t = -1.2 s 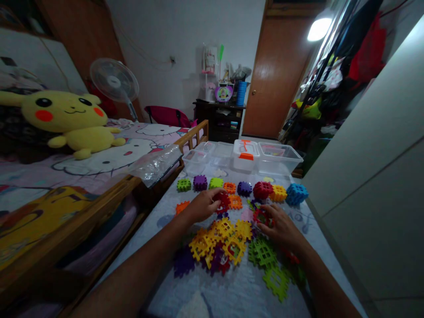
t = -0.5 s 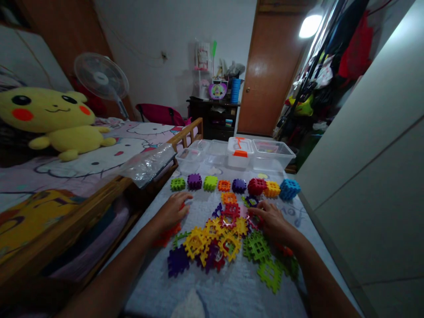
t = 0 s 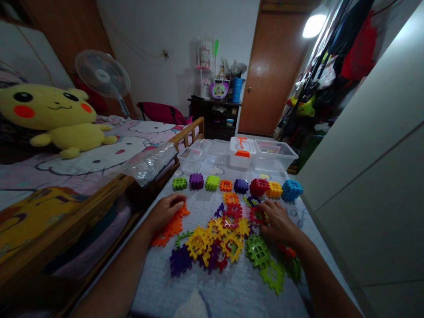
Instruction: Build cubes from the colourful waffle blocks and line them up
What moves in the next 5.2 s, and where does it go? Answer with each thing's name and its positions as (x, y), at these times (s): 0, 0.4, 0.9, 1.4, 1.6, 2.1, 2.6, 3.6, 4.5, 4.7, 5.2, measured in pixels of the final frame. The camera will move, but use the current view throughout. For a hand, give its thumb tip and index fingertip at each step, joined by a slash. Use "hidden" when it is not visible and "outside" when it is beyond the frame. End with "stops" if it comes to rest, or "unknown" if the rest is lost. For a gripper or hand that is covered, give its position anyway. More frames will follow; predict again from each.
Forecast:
red waffle tile: (233, 211) (233, 211) (233, 211) (233, 211) (233, 211) (233, 211) (233, 211) (238, 214) (252, 214) stops
red open-frame waffle tile: (258, 217) (230, 218) (230, 219) (264, 183) (265, 182) (261, 182) stops
red window waffle tile: (221, 260) (221, 260) (221, 260) (221, 260) (221, 260) (221, 260) (221, 260) (221, 260) (218, 237) (220, 234) (223, 231)
right hand: (263, 224)/(254, 211) (237, 227)/(229, 211) (231, 227)/(228, 214) (265, 191)/(261, 179) (268, 187)/(263, 177) (262, 192)/(259, 177) (260, 189)/(257, 178) (239, 220)/(237, 205) (223, 243)/(216, 236) (227, 239)/(218, 233) (230, 225)/(227, 216)

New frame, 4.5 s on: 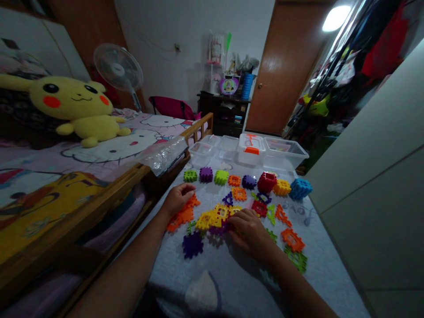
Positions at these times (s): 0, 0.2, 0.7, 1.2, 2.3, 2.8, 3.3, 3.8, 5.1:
red window waffle tile: (227, 227) (229, 225) (231, 222) (232, 223) (270, 203) (263, 210) (268, 210) (270, 212) (271, 175)
left hand: (195, 192)/(195, 191) (196, 192)/(195, 190) (195, 192)/(195, 191) (201, 195)/(204, 189) (216, 212)/(219, 205) (189, 193)/(187, 190) (183, 191)/(183, 189) stops
right hand: (232, 232)/(225, 225) (236, 229)/(228, 223) (238, 217)/(235, 208) (232, 233)/(227, 215) (263, 204)/(267, 194) (261, 215)/(260, 200) (264, 215)/(264, 199) (270, 219)/(268, 203) (276, 188)/(275, 184)

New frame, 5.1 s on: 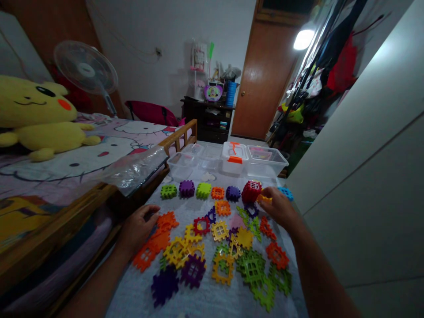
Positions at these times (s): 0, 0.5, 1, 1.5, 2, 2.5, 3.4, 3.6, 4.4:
dark purple open-frame waffle tile: (251, 210) (252, 211) (242, 205) (231, 190) stops
orange waffle tile: (223, 208) (223, 208) (223, 208) (223, 208) (221, 208) (226, 214) (261, 217) (249, 223) (248, 223)
right hand: (260, 200)/(259, 195) (252, 215)/(253, 206) (243, 211)/(238, 196) (237, 191)/(232, 188) (225, 213)/(222, 207) (227, 222)/(227, 214) (258, 225)/(256, 210) (256, 226)/(254, 214) (276, 235)/(274, 227)

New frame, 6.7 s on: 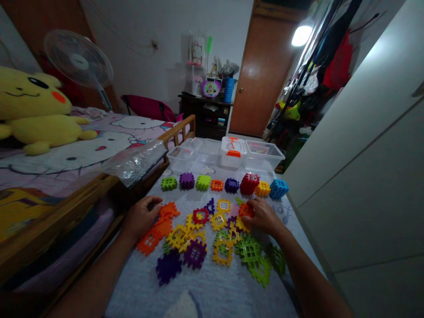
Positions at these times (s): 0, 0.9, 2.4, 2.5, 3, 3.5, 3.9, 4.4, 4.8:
orange waffle tile: (245, 211) (216, 182) stops
solid yellow waffle tile: (243, 223) (243, 223) (243, 221) (246, 216) (251, 214) stops
yellow arch waffle tile: (223, 252) (223, 252) (223, 252) (223, 252) (223, 252) (223, 252) (228, 274) (227, 258) (235, 231)
right hand: (244, 217)/(247, 210) (215, 190)/(219, 180) (245, 225)/(245, 223) (249, 218)/(245, 216) (248, 216)/(245, 209) (232, 235)/(230, 222) (231, 272)/(227, 252) (233, 251)/(225, 249) (233, 238)/(230, 220)

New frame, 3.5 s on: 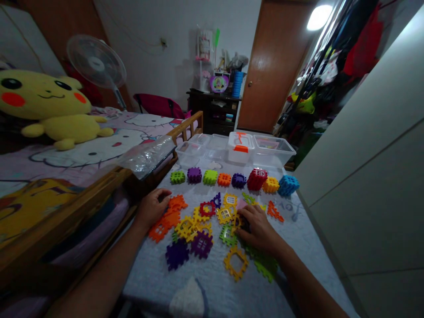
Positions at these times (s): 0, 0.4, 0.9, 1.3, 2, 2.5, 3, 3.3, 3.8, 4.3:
solid yellow waffle tile: (260, 208) (260, 208) (260, 208) (260, 208) (260, 208) (255, 209) (277, 180) (274, 179) hidden hidden
yellow arch waffle tile: (236, 262) (232, 266) (232, 251) (241, 225) (260, 207) (258, 208) (277, 180) (274, 179) stops
right hand: (238, 229)/(236, 217) (237, 264)/(233, 245) (239, 244)/(231, 242) (240, 232)/(237, 214) (256, 208)/(261, 203) (253, 212)/(258, 205) (275, 186)/(274, 176) (271, 186)/(270, 176) (237, 213)/(232, 203) (224, 220)/(221, 211)

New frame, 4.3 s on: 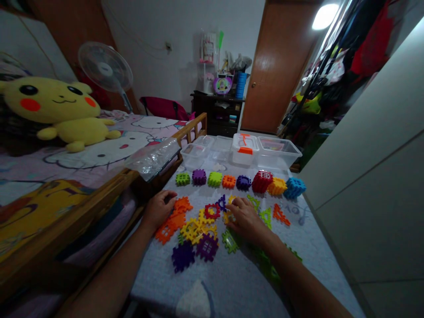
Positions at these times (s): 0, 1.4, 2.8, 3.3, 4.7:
yellow window waffle tile: (229, 216) (241, 216) (236, 223) (256, 205) (279, 182)
right hand: (229, 222)/(226, 213) (245, 198)/(240, 199) (238, 234)/(238, 222) (257, 213)/(252, 200) (216, 222)/(211, 209)

